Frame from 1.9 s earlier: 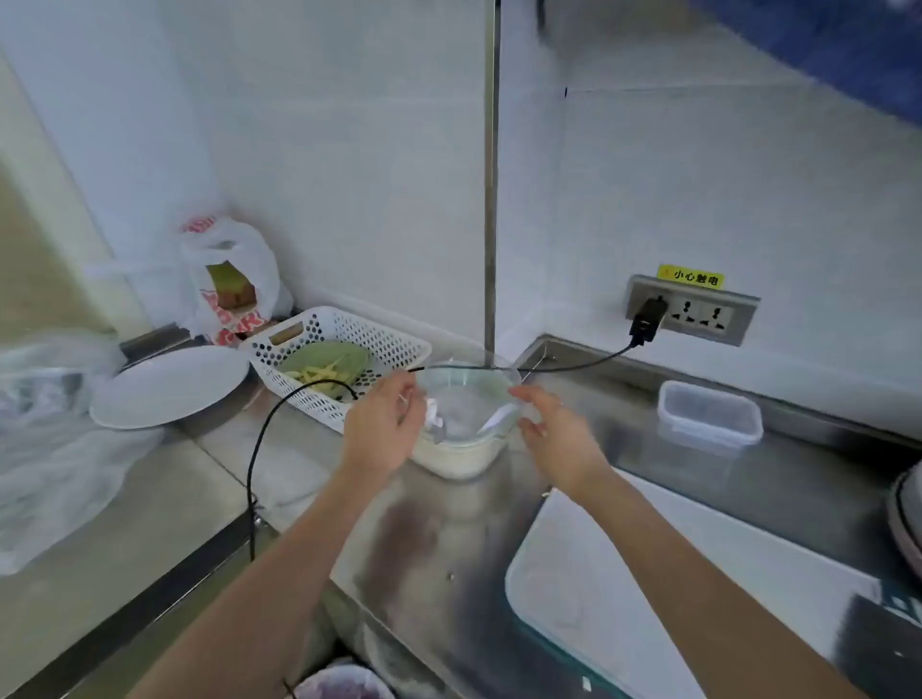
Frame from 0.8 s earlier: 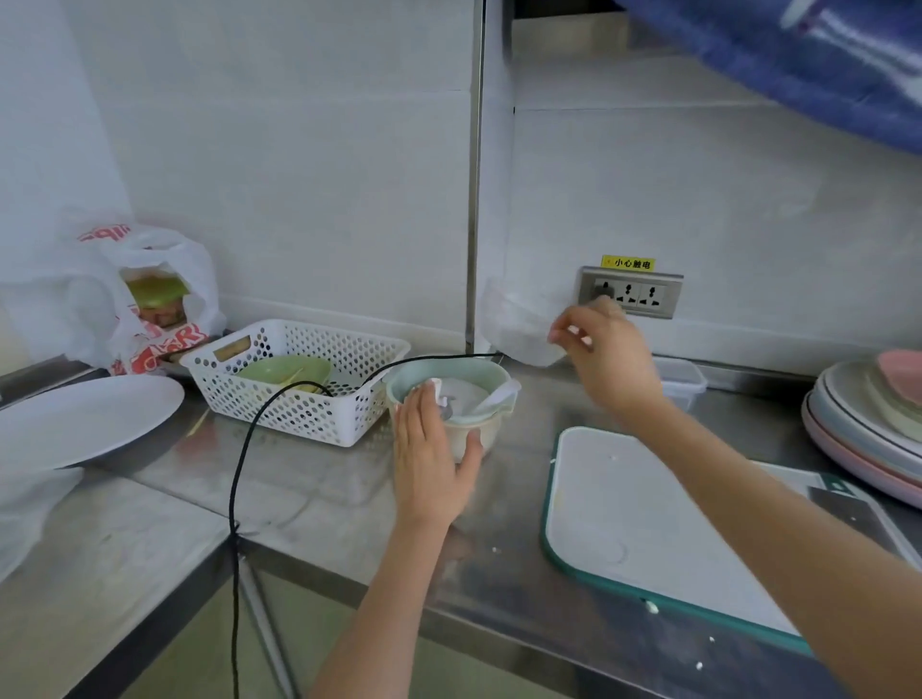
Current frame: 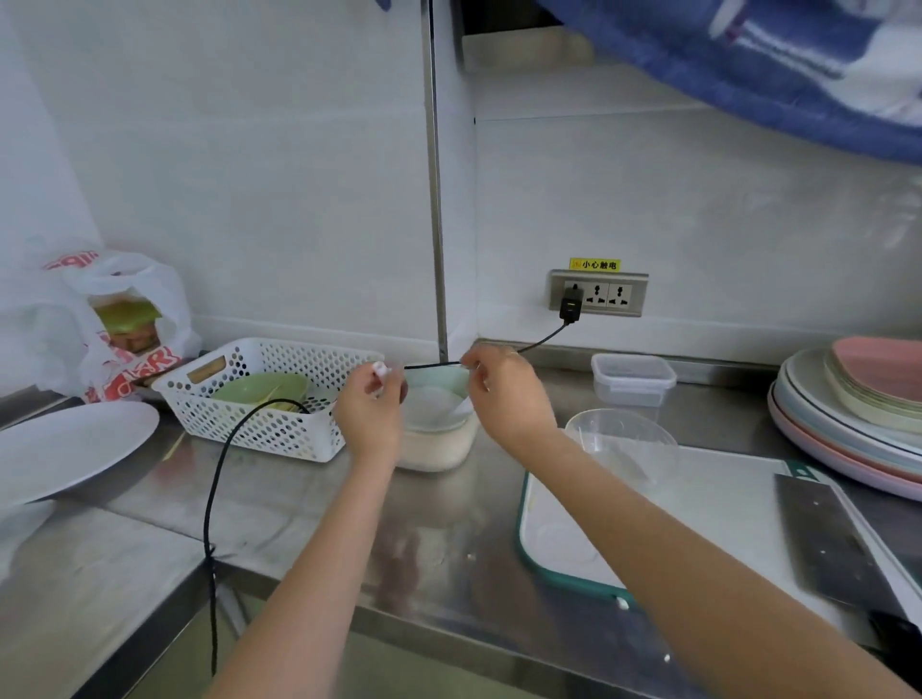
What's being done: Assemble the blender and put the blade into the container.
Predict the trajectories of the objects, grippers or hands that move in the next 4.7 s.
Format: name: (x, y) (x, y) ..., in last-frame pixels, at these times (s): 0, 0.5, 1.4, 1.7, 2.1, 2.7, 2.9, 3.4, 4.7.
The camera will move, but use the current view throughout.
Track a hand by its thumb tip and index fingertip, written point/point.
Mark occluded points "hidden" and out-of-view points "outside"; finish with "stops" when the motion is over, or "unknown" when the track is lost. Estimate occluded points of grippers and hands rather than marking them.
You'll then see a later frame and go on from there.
chopper blade with white shaft: (382, 372) (350, 367) (448, 358) (567, 399) (620, 412) (662, 414) (631, 444) (617, 441) (617, 454)
round white chopper lid: (431, 406) (410, 408) (608, 338) (755, 491) (735, 514) stops
left hand: (391, 370)/(392, 384) (362, 361)/(362, 359) (458, 357)/(453, 353) (575, 397)/(571, 384) (626, 417)/(623, 402) (666, 505)/(566, 388) (656, 512)/(572, 387) (649, 501)/(575, 387) (647, 499)/(568, 388)
right hand: (482, 374)/(466, 364) (383, 420)/(428, 414) (597, 298)/(595, 339) (732, 511)/(713, 442) (710, 443)/(698, 402) (671, 389)/(665, 375) (650, 428)/(633, 411) (633, 430)/(615, 417) (625, 437)/(613, 436)

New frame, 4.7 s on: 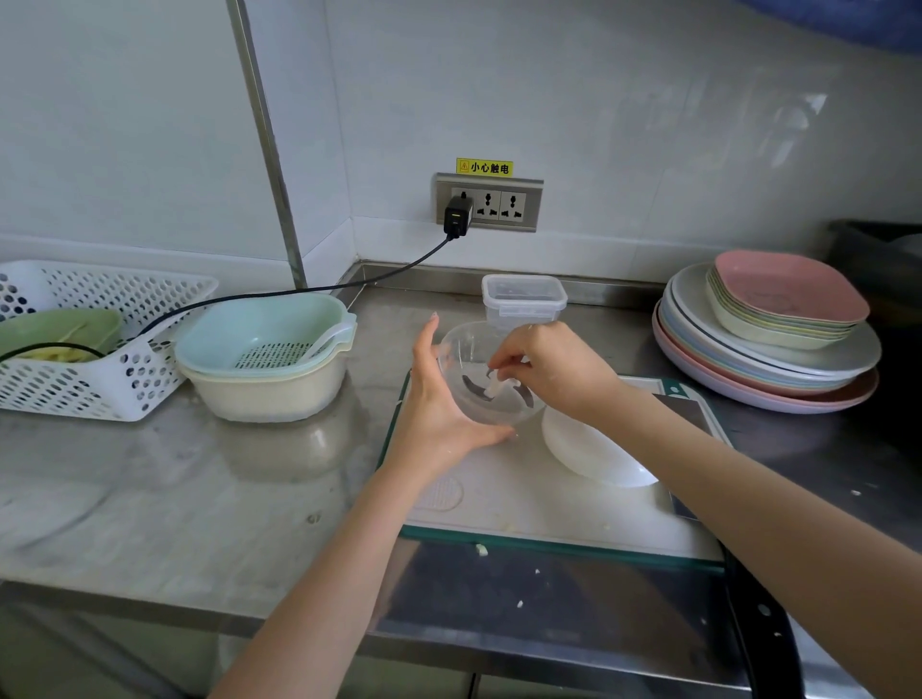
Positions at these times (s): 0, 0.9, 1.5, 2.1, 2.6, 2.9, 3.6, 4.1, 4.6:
clear plastic chopper container: (487, 375) (485, 379) (487, 383) (507, 382) (501, 398) (505, 403) (483, 430) (477, 434) (477, 424)
chopper blade with white shaft: (496, 386) (496, 392) (493, 391) (504, 393) (498, 407) hidden hidden hidden hidden
round white chopper lid: (599, 445) (599, 445) (599, 445) (599, 445) (631, 419) (541, 372) (504, 413) (492, 411) (495, 396)
left hand: (520, 434)/(437, 315) (524, 438)/(438, 319) (521, 436)/(440, 320) (524, 445)/(451, 330) (523, 459)/(460, 350) (550, 470)/(490, 360) (446, 356)/(538, 367) (427, 367)/(519, 374) (442, 360)/(524, 371)
right hand: (503, 368)/(492, 367) (486, 377)/(497, 374) (491, 380)/(497, 376) (538, 303)/(552, 327) (577, 445)/(582, 356) (504, 416)/(498, 308) (463, 462)/(424, 348) (453, 451)/(424, 339) (451, 426)/(439, 325)

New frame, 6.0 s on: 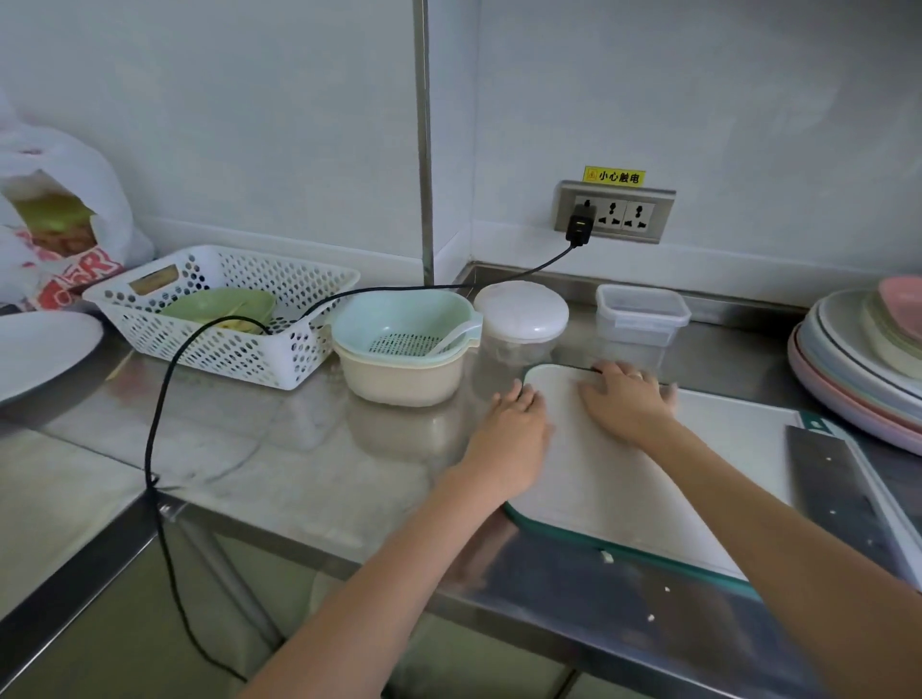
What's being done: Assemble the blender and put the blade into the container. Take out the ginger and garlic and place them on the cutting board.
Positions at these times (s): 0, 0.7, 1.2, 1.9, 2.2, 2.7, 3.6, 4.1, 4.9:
green square dish: (219, 310) (219, 310) (219, 310) (234, 308) (241, 308) (239, 236) (642, 420) (638, 413) (569, 378)
bunch of yellow ginger strips: hidden hidden hidden (221, 317) (234, 311) (235, 238) (633, 416) (665, 359) (687, 449)
peeled garlic clove: hidden hidden hidden hidden hidden hidden (605, 459) (608, 454) (565, 422)
peeled garlic clove: hidden hidden hidden hidden hidden hidden (591, 432) (587, 435) (546, 410)
left hand: (541, 419)/(531, 387) (532, 416)/(553, 382) (188, 251)/(196, 230) (177, 280)/(187, 273) (170, 274)/(180, 253) (173, 202)/(184, 218) (584, 355)/(594, 366) (569, 360)/(586, 375) (505, 349)/(512, 358)
right hand: (592, 382)/(601, 365) (596, 379)/(596, 363) (308, 253)/(288, 243) (268, 334)/(268, 332) (282, 306)/(281, 312) (299, 235)/(309, 249) (619, 415)/(652, 419) (655, 373)/(667, 369) (701, 467)/(686, 448)

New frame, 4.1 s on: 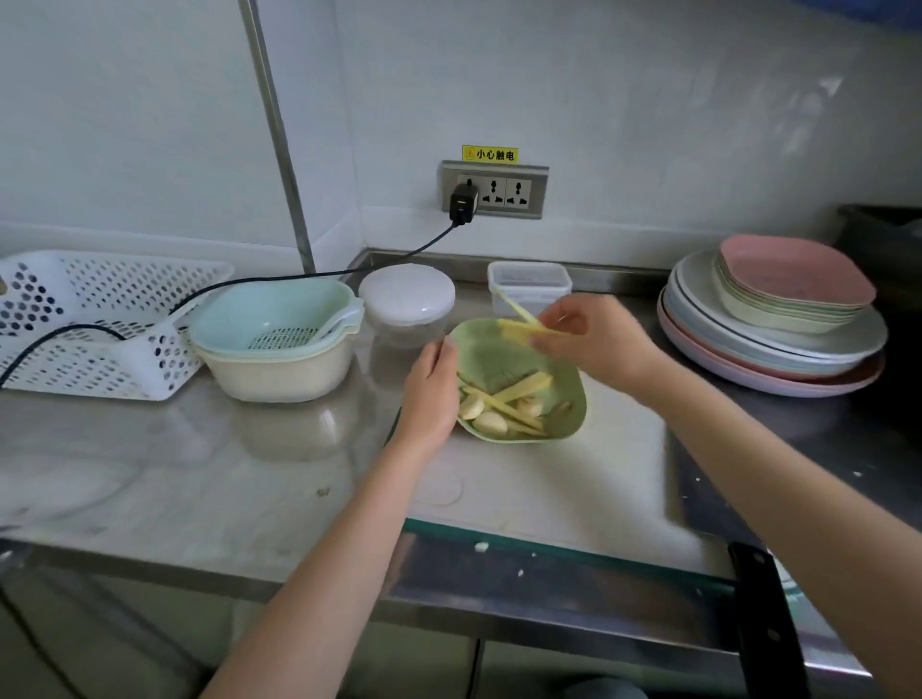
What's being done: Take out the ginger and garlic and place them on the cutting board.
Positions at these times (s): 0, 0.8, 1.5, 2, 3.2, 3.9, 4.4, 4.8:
green square dish: (516, 380) (452, 355) (470, 353) stops
bunch of yellow ginger strips: (530, 326) (563, 409) (567, 413) (571, 415) (571, 415) (561, 407) (531, 420) (531, 420)
peeled garlic clove: (491, 424) (451, 398) (465, 411) (466, 409) (463, 405) stops
peeled garlic clove: (471, 408) (432, 388) (446, 394) stops
left hand: (448, 336)/(465, 349) (382, 332)/(395, 341) (404, 331)/(421, 341) (401, 331)/(419, 339) (396, 329)/(415, 340) (397, 328)/(414, 331) (400, 331)/(417, 340) (398, 331)/(415, 339)
right hand: (525, 341)/(535, 336) (577, 424)/(564, 408) (472, 383)/(468, 372) (566, 391)/(560, 388) (562, 335)/(565, 329) (559, 418)/(556, 395) (467, 406)/(438, 380) (454, 402)/(448, 387)

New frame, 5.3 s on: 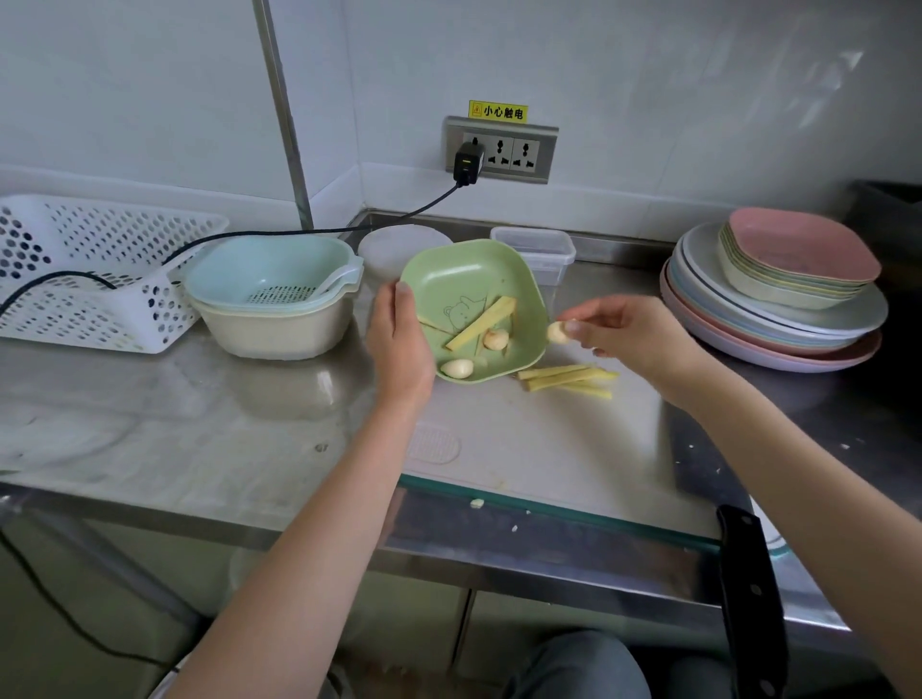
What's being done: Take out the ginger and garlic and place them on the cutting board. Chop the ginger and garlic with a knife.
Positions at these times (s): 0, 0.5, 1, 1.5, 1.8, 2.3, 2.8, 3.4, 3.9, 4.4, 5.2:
green square dish: (473, 311) (475, 310) (478, 312) (480, 314) (414, 296) outside outside outside hidden hidden hidden
peeled garlic clove: (457, 369) (456, 370) (575, 332) (575, 370) (575, 370) (575, 370) hidden hidden (579, 366) (689, 447) (698, 448)
peeled garlic clove: (558, 333) (444, 349) (462, 359) (454, 371) hidden hidden hidden hidden hidden hidden hidden
cleaver with black handle: (725, 497) (725, 497) (725, 497) (725, 497) (725, 497) (725, 497) (725, 497) (725, 497) (731, 500) (850, 495) (785, 477)
left hand: (398, 287)/(416, 296) (402, 289)/(418, 296) (401, 288)/(419, 293) (401, 292)/(416, 299) (353, 267)/(356, 275) outside outside (413, 379)/(433, 361) (580, 376)/(581, 355) (673, 461)/(679, 418) (677, 444)/(669, 430)
right hand: (561, 329)/(561, 321) (462, 373)/(462, 362) (571, 331)/(585, 326) (563, 320)/(553, 310) (488, 305)/(472, 329) outside outside (566, 393)/(547, 354) (710, 502)/(731, 450) (818, 475)/(837, 477) (770, 446)/(782, 448)

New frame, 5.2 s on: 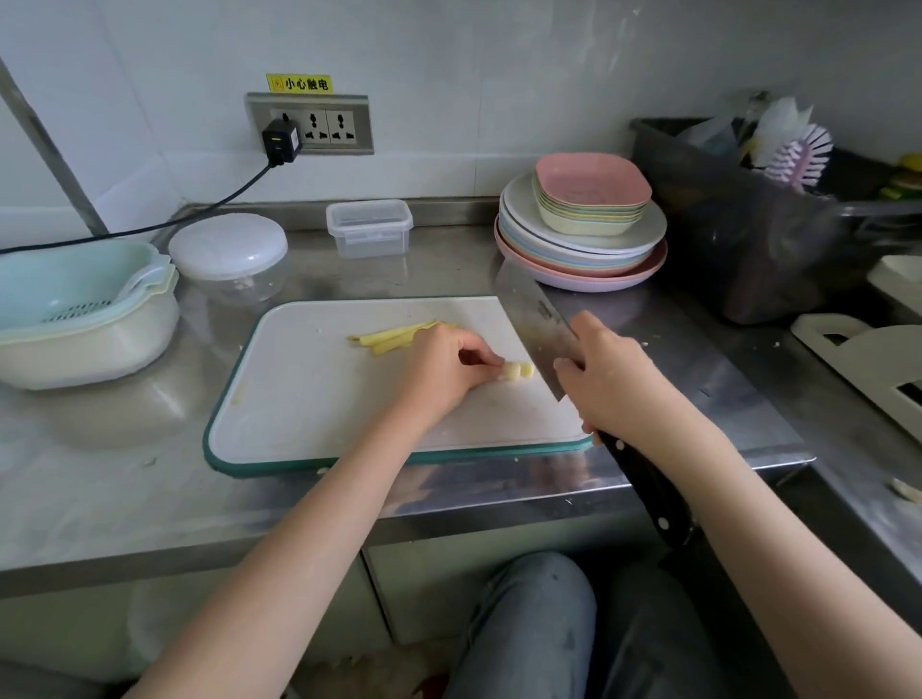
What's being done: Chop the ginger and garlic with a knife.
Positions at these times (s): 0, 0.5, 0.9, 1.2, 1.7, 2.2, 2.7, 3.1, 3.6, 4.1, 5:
bunch of yellow ginger strips: (395, 337) (395, 337) (395, 337) (395, 337) (395, 337) (426, 338) (418, 345) (420, 345) (420, 349) (423, 346) (413, 348)
peeled garlic clove: (517, 370) (506, 370) (506, 370) (553, 356) (520, 348) (487, 339) hidden hidden hidden hidden hidden
cleaver with black handle: (569, 375) (544, 377) (590, 344) (615, 355) (616, 356) (537, 348) (476, 351) (498, 331) (462, 355) (441, 339) (443, 339)
left hand: (509, 373)/(502, 362) (478, 347)/(478, 341) (509, 373)/(503, 340) (569, 389)/(550, 323) (515, 343)/(519, 345) (432, 353)/(431, 330) (415, 357)/(420, 333) (413, 354)/(418, 334) (422, 354)/(425, 338) (425, 349)/(426, 336) (403, 351)/(407, 343)
right hand: (566, 353)/(574, 353) (541, 373)/(545, 359) (586, 335)/(582, 328) (610, 340)/(609, 341) (608, 343)/(607, 345) (535, 336)/(530, 328) (488, 344)/(481, 327) (503, 316)/(506, 310) (475, 344)/(470, 342) (458, 339)/(454, 332) (443, 325)/(453, 327)

